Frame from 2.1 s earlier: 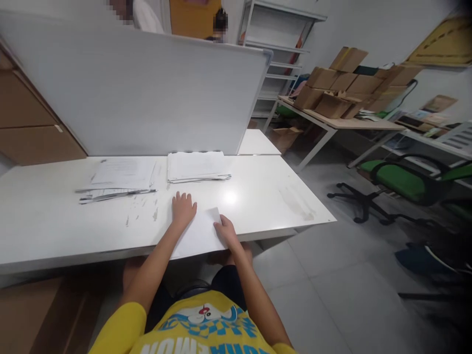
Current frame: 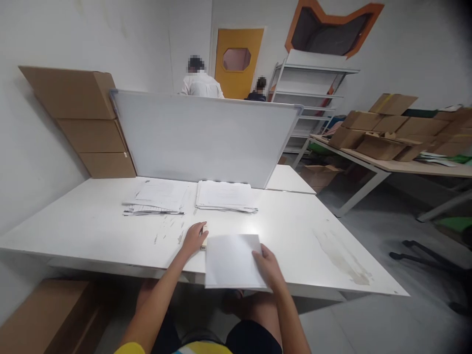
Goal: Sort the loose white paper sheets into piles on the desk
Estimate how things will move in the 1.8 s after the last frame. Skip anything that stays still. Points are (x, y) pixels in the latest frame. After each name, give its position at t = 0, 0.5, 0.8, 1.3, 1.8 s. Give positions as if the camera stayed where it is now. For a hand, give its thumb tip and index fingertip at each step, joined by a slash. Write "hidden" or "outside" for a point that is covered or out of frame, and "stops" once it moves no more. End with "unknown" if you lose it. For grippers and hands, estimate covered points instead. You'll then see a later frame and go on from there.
white paper sheets: (235, 262) (228, 199) stops
right hand: (254, 251)/(251, 247) (245, 197)/(243, 193) (251, 199)/(254, 194) (260, 220)/(258, 219) (257, 222)/(254, 223)

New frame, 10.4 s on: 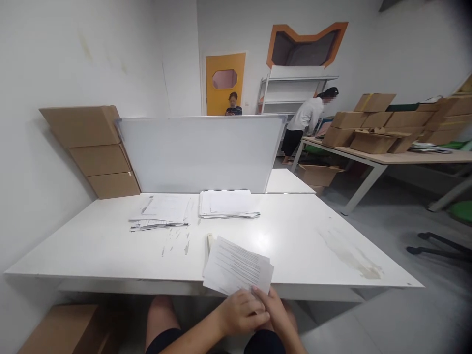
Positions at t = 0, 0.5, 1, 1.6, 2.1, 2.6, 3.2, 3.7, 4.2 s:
white printed paper sheets: (237, 268) (263, 248) (251, 259) (251, 256) (232, 270) (223, 288) (231, 285) (231, 274) (236, 274)
left hand: (259, 314)/(267, 313) (229, 248)/(213, 230) (228, 267)/(232, 258) (230, 269)/(234, 261) (218, 272)/(218, 267) (197, 286)/(195, 277) (208, 284)/(203, 268) (208, 280)/(207, 264) (213, 268)/(215, 249)
right hand: (253, 285)/(252, 282) (274, 257)/(275, 252) (264, 258)/(266, 251) (262, 258)/(261, 253) (256, 265)/(254, 260) (251, 291)/(254, 276) (260, 288)/(257, 279) (259, 281)/(256, 272) (263, 283)/(261, 275)

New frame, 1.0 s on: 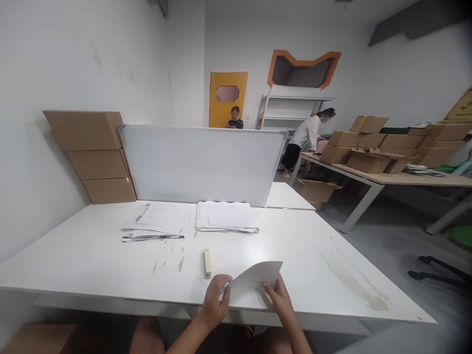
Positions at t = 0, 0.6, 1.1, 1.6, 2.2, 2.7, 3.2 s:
white printed paper sheets: (251, 280) (250, 277) (230, 291) (219, 313) (228, 309) (228, 296) (234, 296)
left hand: (225, 288)/(230, 277) (228, 290)/(232, 281) (214, 294)/(215, 286) (191, 309)/(189, 297) (202, 306)/(198, 286) (203, 302)/(203, 282) (209, 287)/(212, 266)
right hand: (265, 279)/(266, 271) (262, 279)/(260, 273) (256, 288)/(253, 280) (249, 318)/(252, 299) (260, 315)/(257, 304) (259, 307)/(255, 295) (263, 309)/(261, 298)

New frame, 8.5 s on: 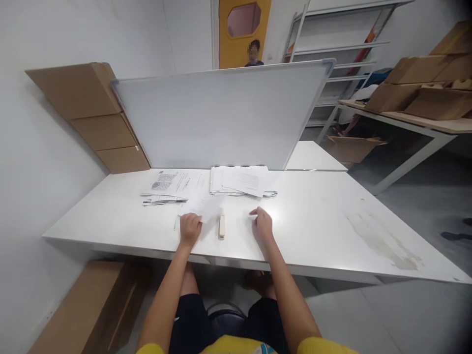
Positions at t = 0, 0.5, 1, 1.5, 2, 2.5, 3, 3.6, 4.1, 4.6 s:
white printed paper sheets: (201, 207) (256, 251) (284, 255) (282, 226) (277, 224) (275, 228) (273, 227) (276, 228) (281, 244) (272, 230)
left hand: (199, 218)/(201, 218) (253, 286)/(258, 277) (254, 257)/(243, 234) (257, 236)/(254, 232) (250, 230)/(247, 228) (245, 229)/(243, 229) (247, 232)/(243, 239) (246, 232)/(244, 240) (246, 234)/(247, 236) (240, 235)/(241, 232)
right hand: (255, 211)/(245, 222) (268, 269)/(263, 255) (299, 267)/(295, 261) (296, 240)/(293, 236) (293, 240)/(290, 236) (293, 244)/(291, 238) (292, 245)/(291, 233) (293, 243)/(292, 234) (294, 246)/(294, 243) (293, 245)/(295, 242)

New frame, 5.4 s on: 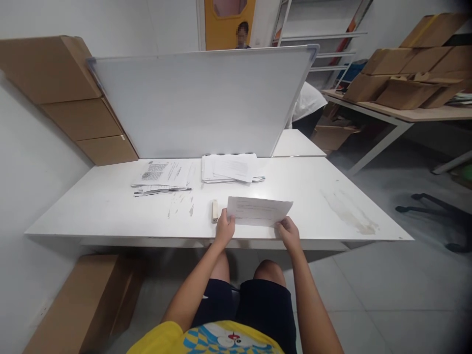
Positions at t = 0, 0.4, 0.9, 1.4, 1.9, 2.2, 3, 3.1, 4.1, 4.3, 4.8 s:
white printed paper sheets: (258, 210) (258, 210) (254, 208) (253, 209) (253, 210) (253, 209) (227, 239) (227, 241) (241, 235) (243, 232) (236, 233)
left hand: (232, 217)/(232, 212) (232, 216)/(233, 212) (232, 216)/(228, 204) (233, 216)/(227, 201) (234, 216)/(229, 202) (234, 216)/(229, 202) (199, 237)/(199, 225) (202, 239)/(200, 224) (216, 232)/(219, 215) (218, 231)/(221, 215) (215, 225)/(220, 219)
right hand: (277, 223)/(277, 222) (277, 223)/(277, 222) (277, 223)/(275, 213) (278, 224)/(275, 211) (278, 224)/(274, 212) (277, 224)/(273, 213) (252, 257)/(248, 244) (252, 256)/(248, 244) (266, 249)/(267, 235) (268, 249)/(269, 235) (255, 235)/(257, 220)

